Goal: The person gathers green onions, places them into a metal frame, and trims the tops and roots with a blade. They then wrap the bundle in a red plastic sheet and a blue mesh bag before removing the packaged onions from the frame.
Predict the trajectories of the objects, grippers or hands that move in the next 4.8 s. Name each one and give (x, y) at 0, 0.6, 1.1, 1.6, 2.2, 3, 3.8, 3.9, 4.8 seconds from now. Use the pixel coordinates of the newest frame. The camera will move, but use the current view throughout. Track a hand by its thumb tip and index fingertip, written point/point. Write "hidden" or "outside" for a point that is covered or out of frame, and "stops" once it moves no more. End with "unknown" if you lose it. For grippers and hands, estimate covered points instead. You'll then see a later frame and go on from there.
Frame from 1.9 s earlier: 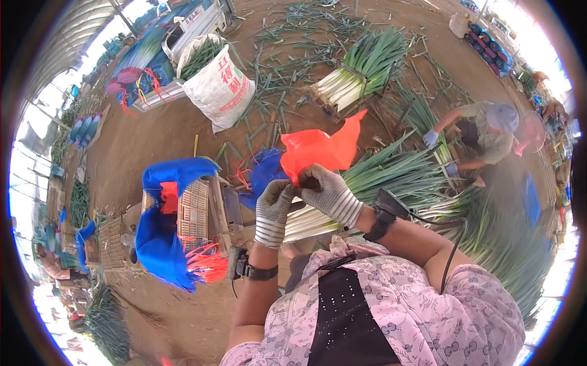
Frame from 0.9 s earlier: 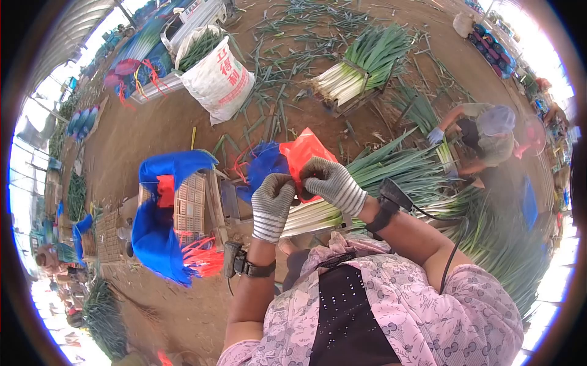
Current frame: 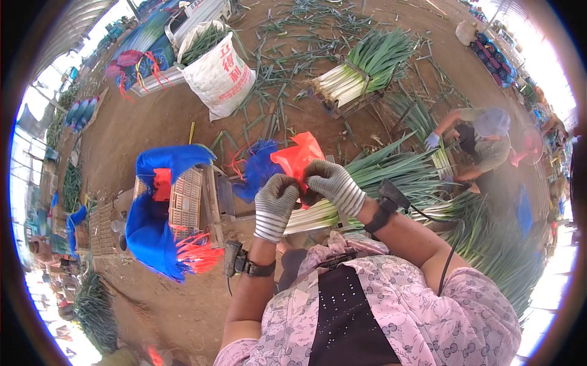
red plastic bag: (297, 157) (307, 157) (302, 165) (318, 182) (324, 181) (267, 208) (290, 209) (291, 207) (309, 207)
left hand: (292, 186)/(295, 183) (271, 190)/(273, 186) (296, 200)/(295, 189) (296, 210)/(296, 202) (329, 214)/(329, 200) (245, 230)/(246, 226) (278, 238)/(282, 237) (276, 237)/(280, 236) (292, 239)/(293, 235)
right hand: (308, 181)/(305, 179) (346, 149)/(346, 143) (307, 192)/(303, 184) (346, 204)/(340, 201) (341, 205)/(335, 204) (316, 201)/(315, 201) (263, 192)/(265, 191) (263, 194)/(264, 193) (285, 193)/(288, 193)

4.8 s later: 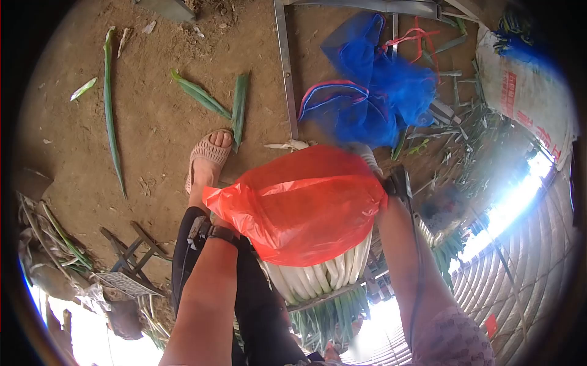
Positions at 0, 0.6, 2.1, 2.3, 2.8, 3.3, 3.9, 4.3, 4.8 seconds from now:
red plastic bag: (303, 205) (291, 203) (292, 198) (291, 200) (314, 196) stops
blue mesh bag: (353, 112) (353, 112) (353, 112) (352, 114) (426, 167) (495, 303) outside outside outside
left hand: (228, 183)/(239, 178) (225, 206)/(240, 197) (234, 218)/(243, 207) (224, 216)/(223, 205) (195, 173)/(198, 163) (490, 323)/(505, 317) outside unknown
right hand: (340, 159)/(338, 161) (374, 199)/(368, 195) (400, 179)/(401, 172) (368, 130)/(370, 120) (441, 222)/(442, 214) (479, 358)/(488, 358) unknown

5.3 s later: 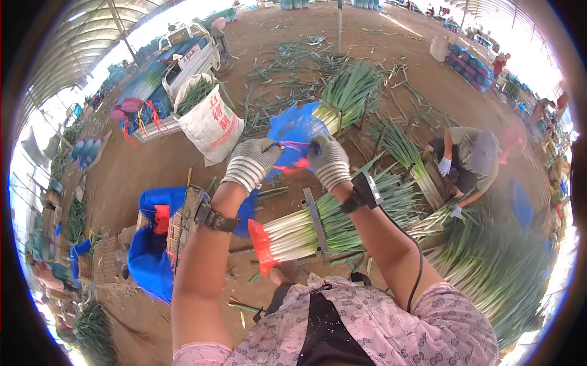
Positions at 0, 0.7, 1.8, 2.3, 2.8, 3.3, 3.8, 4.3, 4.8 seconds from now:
blue mesh bag: (295, 135) (299, 159) (207, 201) (224, 207) (239, 174) (248, 117) (264, 83) (243, 61) (278, 34)
left hand: (281, 147)/(277, 150) (238, 142)/(248, 151) (179, 249)/(180, 250) (205, 254)/(210, 253) (249, 246)/(248, 243) (251, 188)/(249, 184) (267, 173)/(268, 172) (263, 114)/(251, 112) (277, 60)/(275, 57)
right hand: (312, 149)/(314, 142) (355, 136)/(355, 129) (237, 169)/(221, 167) (236, 156)/(235, 155) (226, 122)/(230, 122) (233, 111)/(235, 108) (230, 50)/(239, 53) (227, 36)/(237, 45) outside

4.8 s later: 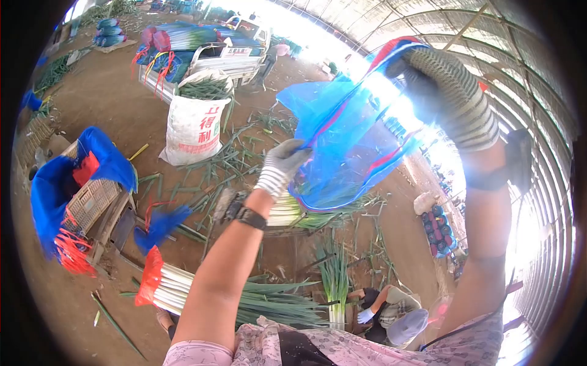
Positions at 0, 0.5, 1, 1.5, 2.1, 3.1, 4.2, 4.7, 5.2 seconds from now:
blue mesh bag: (349, 142) (209, 182) (129, 219) (137, 269) (175, 292) (182, 296) (171, 286) stops
blue mesh bag: (160, 227) (160, 227) (160, 227) (160, 227) (160, 227) (160, 227) (150, 227) (182, 231) (217, 253)
left hand: (307, 152)/(306, 146) (150, 200)/(149, 197) (86, 239)/(85, 238) (136, 318)/(135, 316) (194, 331)/(195, 330) (192, 328)/(189, 323) (167, 343)/(168, 342) (132, 262)/(131, 257) (190, 257)/(199, 251)
right hand: (399, 67)/(387, 74) (254, 146)/(255, 142) (161, 187)/(161, 186) (163, 243)/(163, 243) (204, 270)/(204, 270) (203, 268)/(202, 269) (156, 228)/(147, 221) (180, 228)/(181, 230) (234, 241)/(227, 243)

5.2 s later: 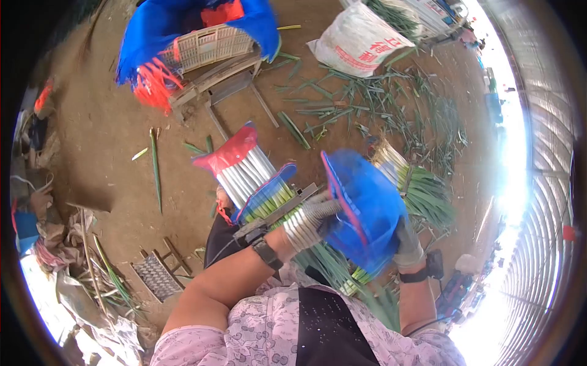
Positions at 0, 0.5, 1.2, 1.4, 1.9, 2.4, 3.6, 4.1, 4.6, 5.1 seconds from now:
blue mesh bag: (362, 209) (378, 192) (414, 205) (406, 209) (381, 198) (380, 205) (263, 121) (248, 109) (230, 140) (243, 168)
left hand: (336, 197)/(347, 193) (366, 207)/(366, 205) (421, 240)/(432, 219) (405, 210)/(406, 192) (433, 212)/(432, 215) (430, 215)/(428, 219) (178, 95)/(184, 99) (178, 111)/(178, 110) (196, 187)/(196, 183) (224, 211)/(225, 208)
right hand: (395, 216)/(380, 205) (401, 214)/(407, 206) (435, 203)/(431, 195) (437, 214)/(434, 204) (416, 208)/(419, 201) (378, 236)/(379, 224) (299, 155)/(302, 151) (295, 85)/(295, 88) (268, 133)/(264, 133) (289, 177)/(290, 175)

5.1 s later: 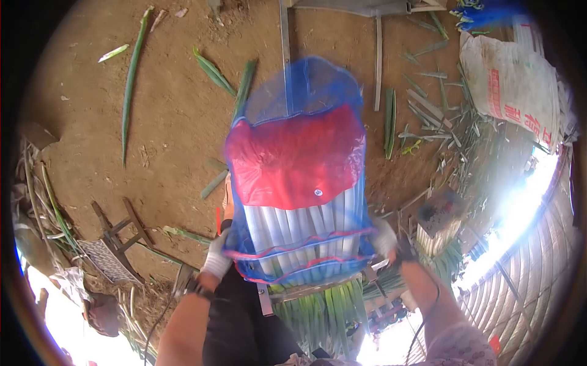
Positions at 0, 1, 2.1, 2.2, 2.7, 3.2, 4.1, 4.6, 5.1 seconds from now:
blue mesh bag: (297, 169) (307, 215) (306, 205) stops
left hand: (231, 231)/(233, 222) (256, 273)/(255, 266) unknown
right hand: (364, 228)/(365, 218) (371, 238)/(369, 228) outside outside unknown

